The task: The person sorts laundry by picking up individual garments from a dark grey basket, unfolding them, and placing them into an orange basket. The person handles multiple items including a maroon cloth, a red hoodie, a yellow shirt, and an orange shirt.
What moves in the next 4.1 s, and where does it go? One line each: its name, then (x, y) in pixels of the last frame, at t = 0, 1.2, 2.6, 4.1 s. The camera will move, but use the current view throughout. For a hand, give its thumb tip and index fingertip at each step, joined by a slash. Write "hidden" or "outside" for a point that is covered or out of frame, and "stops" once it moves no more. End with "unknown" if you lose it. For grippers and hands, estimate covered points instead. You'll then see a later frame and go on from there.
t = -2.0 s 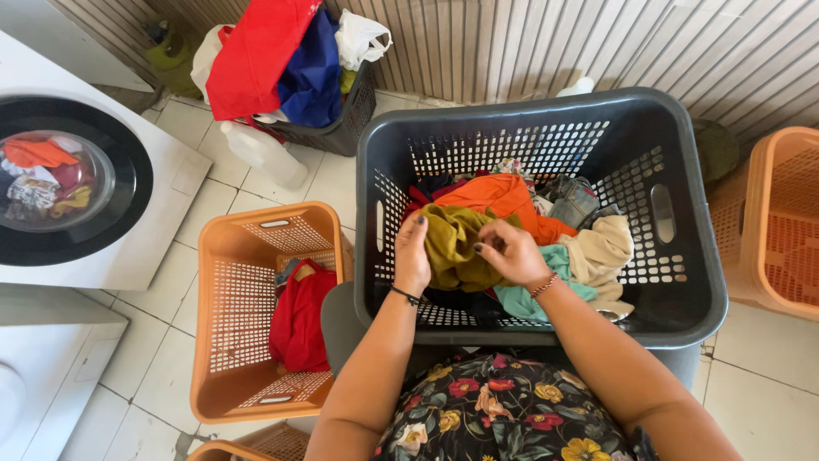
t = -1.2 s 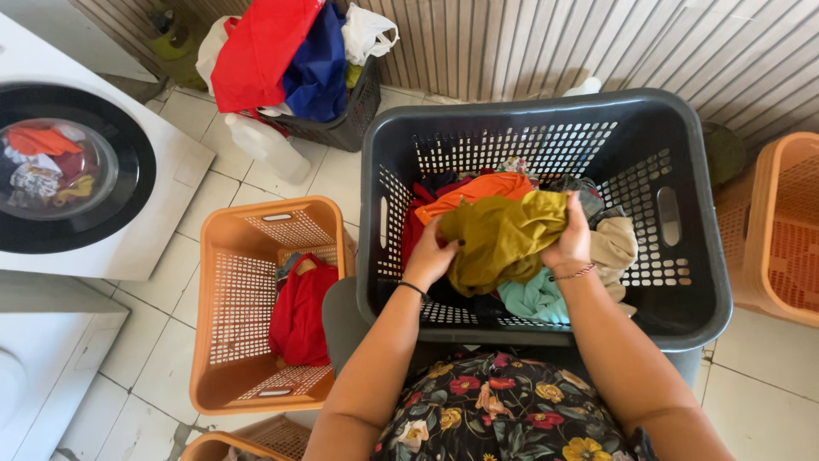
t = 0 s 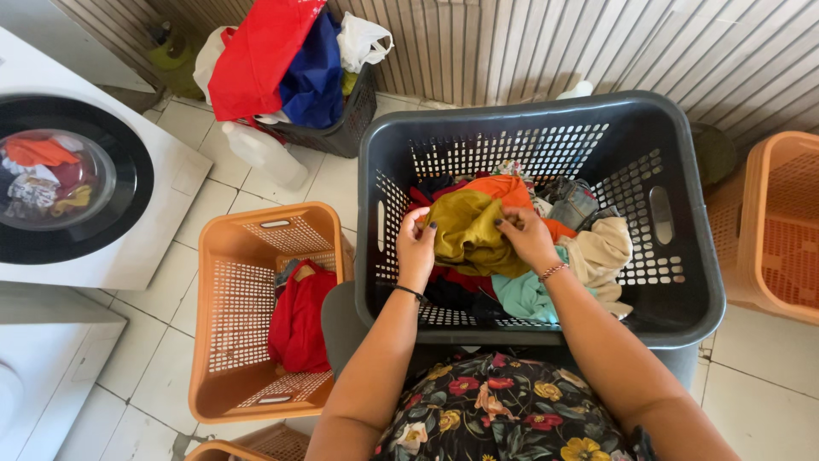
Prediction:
left hand: (435, 224)/(431, 212) (442, 226)/(436, 222) (405, 217)/(414, 218) (400, 219)/(405, 219)
right hand: (499, 223)/(502, 216) (534, 206)/(532, 208) (557, 205)/(558, 202) (546, 206)/(542, 205)

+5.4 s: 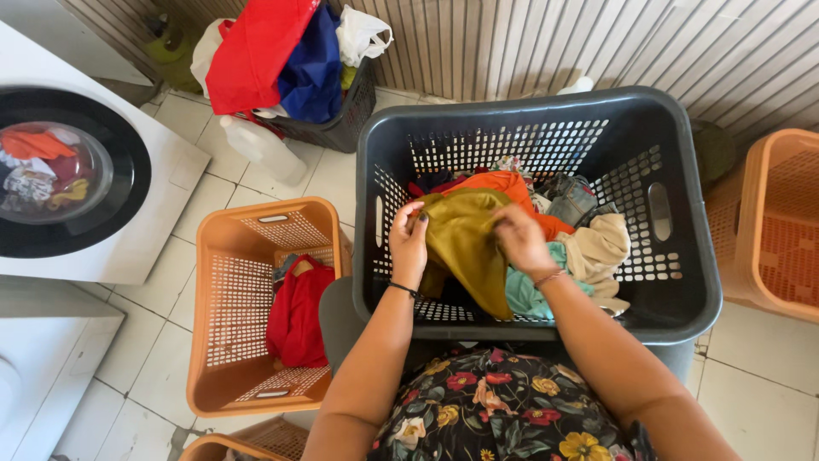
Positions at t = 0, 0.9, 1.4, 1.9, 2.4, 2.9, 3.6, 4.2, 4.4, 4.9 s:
mustard yellow shirt: (466, 241) (523, 247) (521, 242) (519, 218) (566, 212) (542, 184) (301, 231) (287, 300) stops
orange shirt: (504, 190) (504, 190) (504, 190) (504, 190) (504, 190) (504, 190) (504, 190) (504, 190) (504, 190) (482, 198)
left hand: (426, 217)/(425, 205) (456, 260)/(450, 242) (456, 257)/(448, 220) (420, 199)/(428, 197) (495, 273)/(485, 200) (496, 219)/(486, 184) (255, 296)/(202, 281) (374, 242)/(343, 201) (419, 252)/(408, 209) (421, 259)/(413, 215)
right hand: (502, 225)/(500, 215) (596, 224)/(589, 207) (510, 260)/(505, 252) (578, 240)/(576, 223) (592, 230)/(590, 215) unknown

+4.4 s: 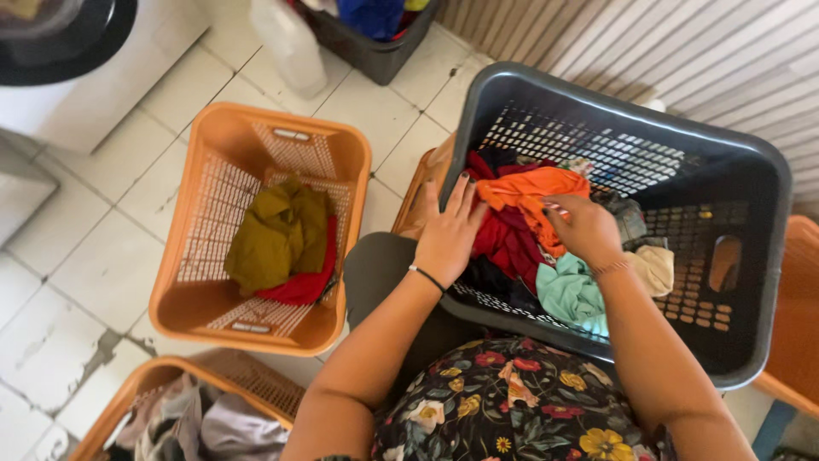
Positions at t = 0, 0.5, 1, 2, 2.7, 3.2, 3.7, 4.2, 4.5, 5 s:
orange shirt: (537, 196) (544, 202) (636, 235) (520, 218) (519, 221) (526, 223) (514, 225) (516, 222) (515, 219) (504, 221)
left hand: (490, 245)/(500, 196) (485, 252)/(496, 203) (563, 273)/(553, 193) (511, 223)/(516, 215) (526, 241)/(525, 230) (547, 252)/(544, 235) (525, 227)/(524, 221) (515, 221)/(515, 214) (528, 223)/(516, 209) (537, 241)/(528, 215)
right hand: (551, 213)/(548, 205) (555, 231)/(560, 222) (705, 224)/(715, 210) (561, 234)/(562, 217) (564, 240)/(563, 224) (580, 230)/(574, 220) (544, 240)/(540, 229) (563, 238)/(586, 210) (540, 250)/(549, 230) (549, 237)/(543, 228)

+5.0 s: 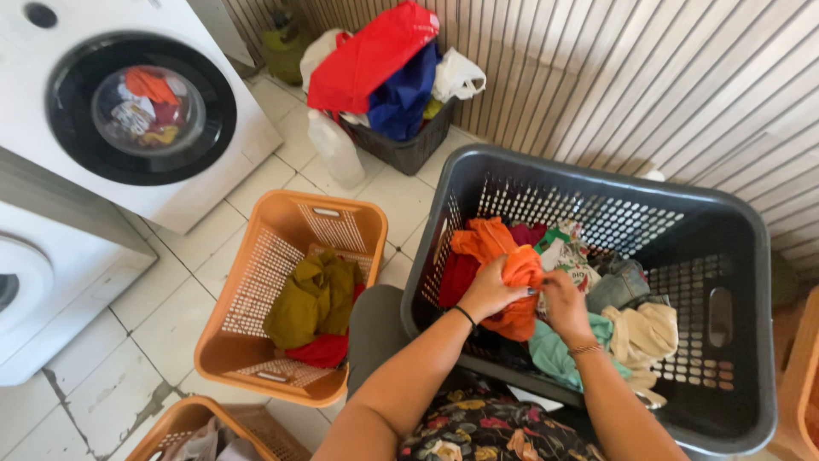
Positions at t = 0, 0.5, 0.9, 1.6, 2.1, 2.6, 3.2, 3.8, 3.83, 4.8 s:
left hand: (530, 287)/(524, 265) (528, 283)/(520, 274) (501, 257)/(499, 254) (510, 271)/(502, 266) (514, 272)/(512, 275) (498, 261)/(495, 263) (501, 264)/(500, 264) (513, 269)/(513, 269) (508, 264)/(509, 265) (501, 259)/(499, 269)
right hand: (548, 288)/(543, 280) (572, 276)/(566, 270) (570, 269)/(566, 269) (521, 302)/(523, 265) (526, 290)/(530, 288) (557, 287)/(556, 283) (532, 293)/(530, 286) (545, 290)/(542, 279) (544, 289)/(542, 279) (538, 290)/(534, 281)

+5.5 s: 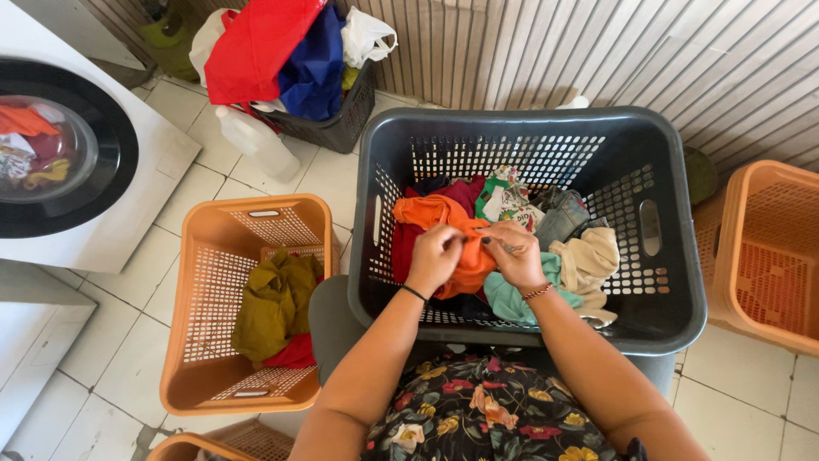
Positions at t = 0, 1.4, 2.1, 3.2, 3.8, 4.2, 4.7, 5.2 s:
orange shirt: (454, 239) (461, 244) (440, 236) (446, 228) (439, 233) (474, 223) (453, 239) (478, 219)
left hand: (460, 239)/(459, 237) (469, 236)/(460, 216) (452, 226)/(454, 226) (452, 237)/(450, 226) (460, 234)/(458, 229) (443, 239)/(420, 210) (447, 243)/(428, 205) (457, 244)/(454, 236)
right hand: (491, 241)/(483, 233) (497, 233)/(497, 231) (485, 243)/(487, 240) (504, 229)/(505, 225) (478, 252)/(483, 230) (536, 216)/(553, 196) (490, 238)/(485, 231) (528, 218)/(521, 211)

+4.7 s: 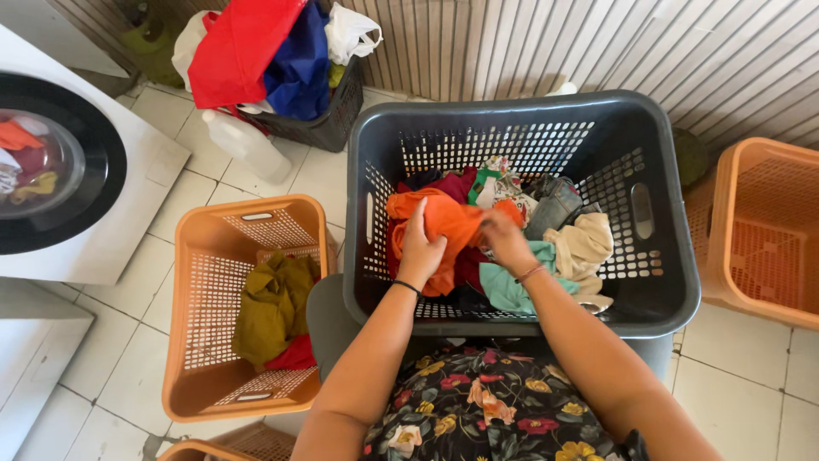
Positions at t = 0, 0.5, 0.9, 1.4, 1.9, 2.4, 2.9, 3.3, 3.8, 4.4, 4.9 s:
orange shirt: (449, 230) (474, 210) (459, 216) (455, 217) (458, 218) (468, 221) (462, 228) (464, 228) (461, 235) (464, 229) (466, 237)
left hand: (443, 235)/(422, 198) (453, 235)/(450, 228) (412, 220)/(410, 205) (411, 220)/(405, 201) (448, 231)/(442, 223) (435, 234)/(432, 222) (433, 229)/(437, 222) (441, 233)/(433, 214) (430, 224)/(438, 208) (472, 240)/(446, 229) (435, 219)/(445, 212)
right hand: (486, 228)/(481, 221) (523, 207)/(516, 199) (531, 212)/(533, 200) (482, 226)/(481, 222) (469, 242)/(470, 238) (521, 213)/(517, 212) (472, 245)/(471, 236) (462, 259)/(463, 233) (463, 249)/(466, 243) (491, 221)/(487, 225) (500, 218)/(495, 221)

